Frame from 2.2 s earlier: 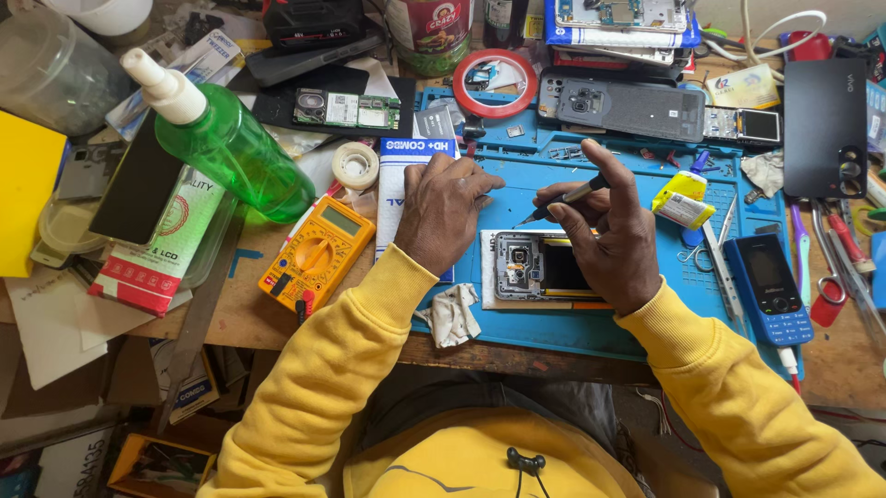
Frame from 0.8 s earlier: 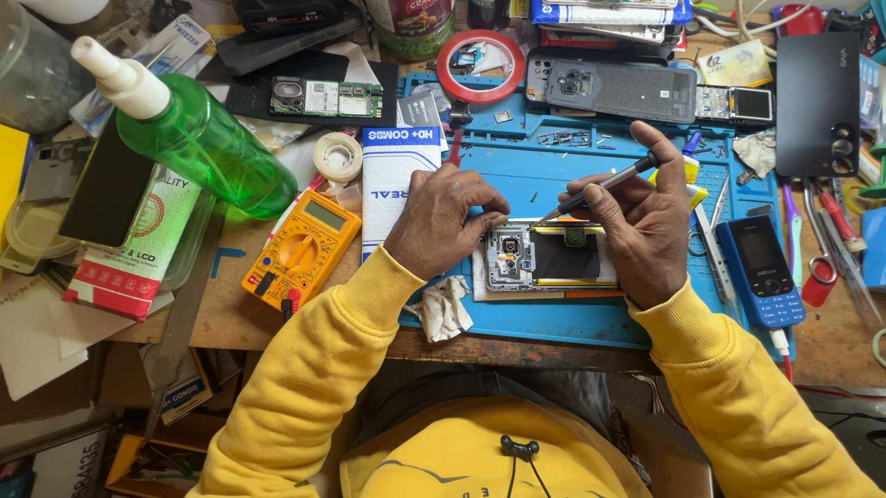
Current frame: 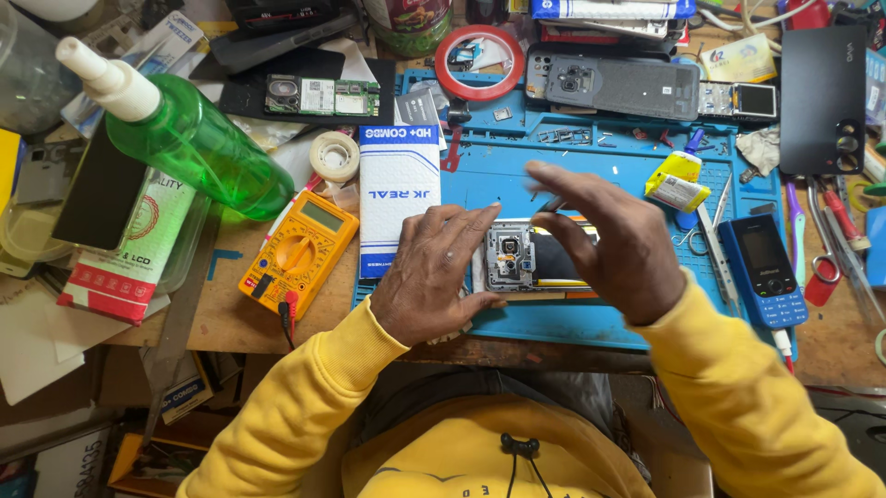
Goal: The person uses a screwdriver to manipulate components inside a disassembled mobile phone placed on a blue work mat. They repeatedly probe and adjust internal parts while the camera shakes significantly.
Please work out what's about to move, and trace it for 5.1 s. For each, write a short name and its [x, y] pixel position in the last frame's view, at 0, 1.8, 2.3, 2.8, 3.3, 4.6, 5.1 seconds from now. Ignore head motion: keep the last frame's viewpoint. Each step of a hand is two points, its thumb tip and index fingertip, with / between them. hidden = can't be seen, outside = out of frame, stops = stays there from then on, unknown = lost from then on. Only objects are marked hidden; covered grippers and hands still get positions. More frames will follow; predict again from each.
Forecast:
black and silver precision screwdriver: [550, 206] hidden hidden [576, 92] [555, 135] [572, 220] [572, 223]
left hand: [501, 308]/[497, 200] [509, 281]/[519, 208] [500, 292]/[504, 207] [507, 298]/[493, 203] [509, 301]/[487, 205] [482, 253]/[488, 216] [488, 278]/[496, 255]
right hand: [541, 228]/[542, 171] [500, 239]/[526, 178] [618, 99]/[664, 29] [555, 104]/[595, 18] [540, 147]/[562, 65] [564, 220]/[597, 155] [563, 224]/[597, 157]

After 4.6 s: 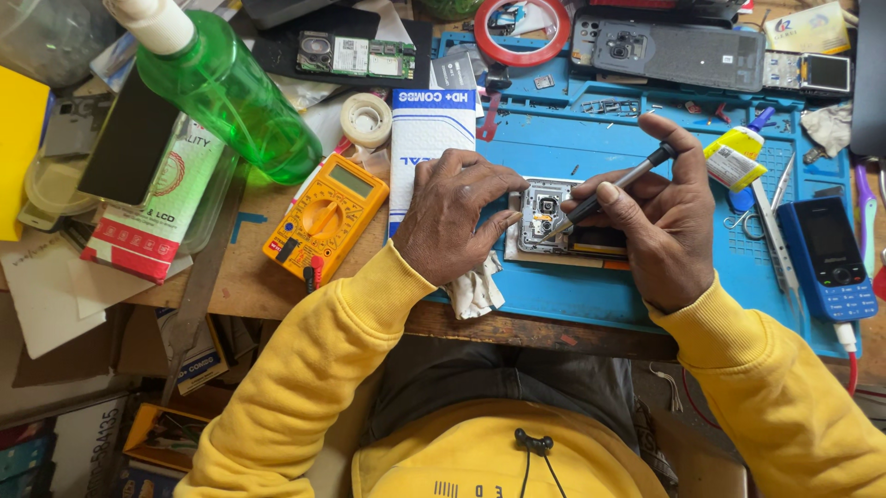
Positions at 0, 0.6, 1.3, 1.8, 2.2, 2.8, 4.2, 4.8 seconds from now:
black and silver precision screwdriver: [612, 188] [611, 192] [619, 197] [601, 217] [556, 229] [558, 226] [622, 45] [668, 53]
left hand: [515, 222]/[523, 184] [522, 245]/[532, 221] [505, 269]/[526, 234] [521, 263]/[534, 170] [523, 261]/[534, 170] [525, 257]/[537, 170] [527, 261]/[534, 170] [535, 245]/[534, 167]
right hand: [604, 187]/[643, 121] [603, 192]/[643, 123] [601, 205]/[650, 132] [584, 230]/[610, 169] [550, 241]/[546, 188] [545, 243]/[540, 190] [599, 58]/outside [645, 50]/outside

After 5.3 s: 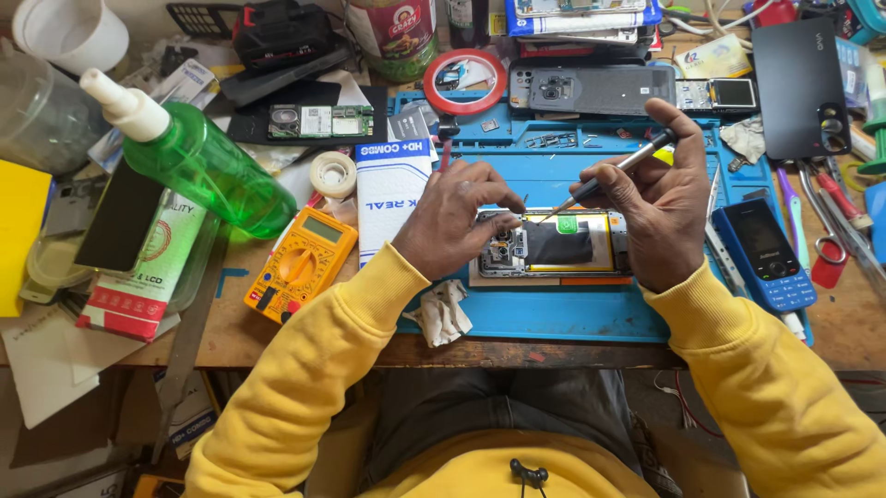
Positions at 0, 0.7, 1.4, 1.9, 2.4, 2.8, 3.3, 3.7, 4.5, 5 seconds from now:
black and silver precision screwdriver: [613, 174] [612, 156] [597, 221] [597, 224] [648, 210] [638, 234] [644, 213] [582, 229] [529, 257] [547, 236]
left hand: [519, 227]/[518, 215] [507, 200]/[514, 197] [518, 256]/[509, 195] [501, 290]/[522, 255] [539, 305]/[562, 261] [541, 249]/[553, 210] [519, 305]/[539, 262] [492, 311]/[500, 268] [495, 314]/[506, 271] [495, 287]/[484, 181]
right hand: [600, 169]/[646, 105] [594, 157]/[646, 90] [586, 227]/[621, 158] [590, 226]/[624, 157] [623, 232]/[664, 160] [630, 238]/[669, 167] [614, 236]/[627, 215] [570, 235]/[612, 179] [521, 271]/[521, 219] [523, 252]/[523, 204]

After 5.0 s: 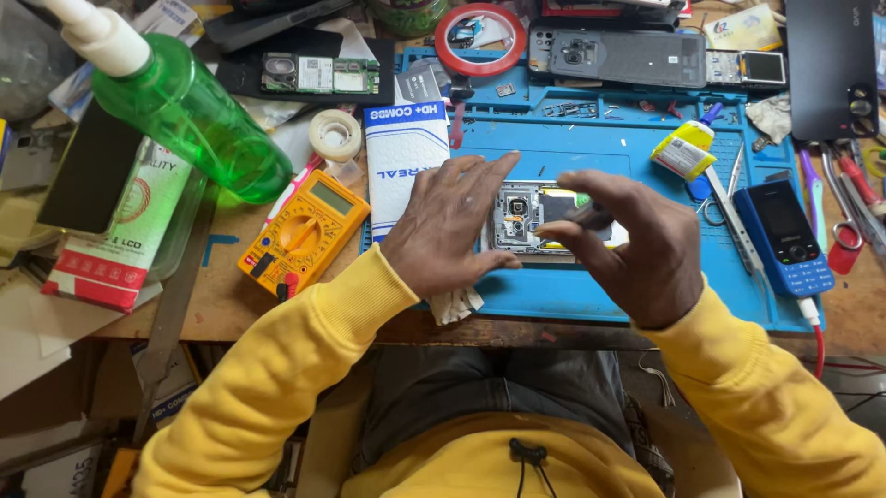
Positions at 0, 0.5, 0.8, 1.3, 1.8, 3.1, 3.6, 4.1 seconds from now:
black and silver precision screwdriver: [584, 217] [571, 233] [575, 213] [633, 95] [577, 97] [571, 168] [556, 196] [524, 188]
left hand: [513, 269]/[510, 152] [512, 263]/[519, 182] [513, 264]/[518, 182] [507, 279]/[505, 189] [453, 136]/[439, 90] [475, 195]/[492, 172] [495, 258]/[509, 167] [499, 257]/[508, 160]
right hand: [554, 234]/[560, 180] [561, 249]/[561, 193] [552, 237]/[551, 172] [609, 103]/[662, 25] [563, 112]/[590, 33] [562, 178]/[586, 107] [551, 215]/[554, 153] [502, 215]/[493, 154]

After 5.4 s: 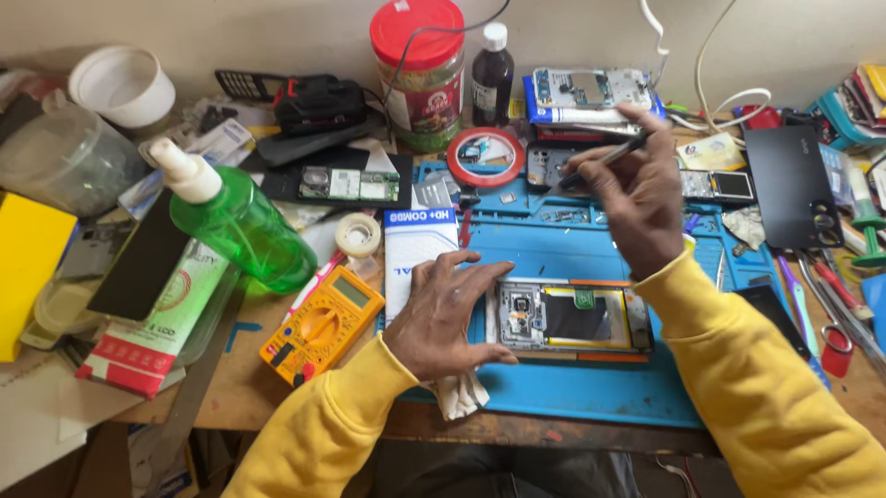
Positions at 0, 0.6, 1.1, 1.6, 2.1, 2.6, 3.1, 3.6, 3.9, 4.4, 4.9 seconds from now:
black and silver precision screwdriver: [602, 162] [580, 171] [583, 248] [578, 243] [576, 246] [576, 246] [574, 246] [574, 249] [574, 250] [521, 258] [527, 259]
left hand: [509, 358]/[502, 261] [487, 269]/[475, 218] [477, 281]/[492, 262] [477, 284]/[493, 269] [478, 291]/[497, 279] [483, 292]/[496, 281] [487, 294]/[498, 281] [500, 315]/[504, 257] [509, 330]/[507, 260] [506, 344]/[506, 249] [506, 345]/[510, 252]
right hand: [585, 166]/[620, 111] [567, 179]/[592, 126] [574, 247]/[601, 192] [567, 247]/[595, 193] [566, 248]/[594, 195] [567, 251]/[596, 196] [564, 254]/[594, 197] [564, 258]/[594, 201] [563, 260]/[593, 206] [515, 275]/[506, 226] [505, 270]/[497, 216]

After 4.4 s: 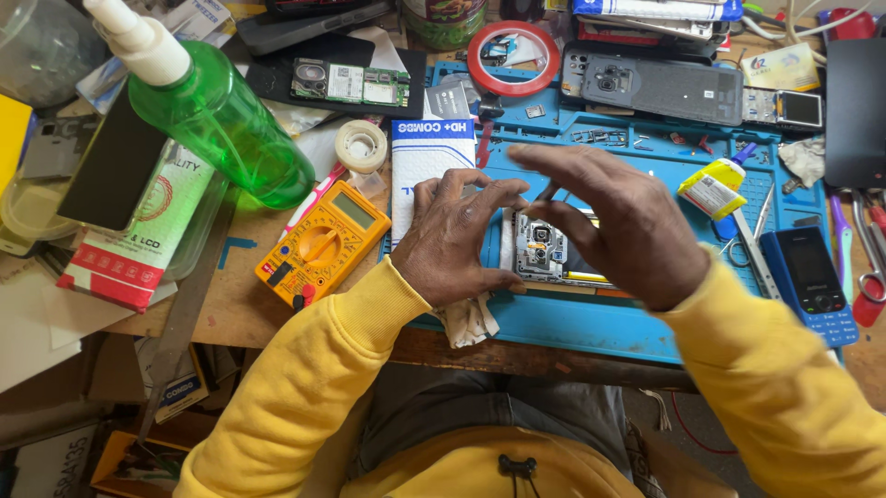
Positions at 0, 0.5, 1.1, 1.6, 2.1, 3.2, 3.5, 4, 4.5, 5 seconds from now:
black and silver precision screwdriver: [547, 195] [554, 196] [549, 191] [640, 97] [621, 98] [629, 199] [629, 200] [631, 208] [620, 219] [592, 216]
left hand: [518, 290]/[526, 185] [518, 291]/[531, 188] [516, 285]/[528, 182] [516, 293]/[526, 195] [518, 300]/[527, 197] [516, 294]/[535, 219] [516, 297]/[545, 239] [522, 299]/[542, 211] [519, 294]/[537, 203] [519, 291]/[537, 202]
right hand: [536, 214]/[532, 155] [526, 208]/[523, 142] [534, 214]/[527, 147] [623, 102]/[672, 36] [606, 104]/[652, 31] [629, 195]/[663, 138] [627, 195]/[661, 138] [627, 206]/[670, 147] [603, 232]/[635, 170] [563, 232]/[570, 169]

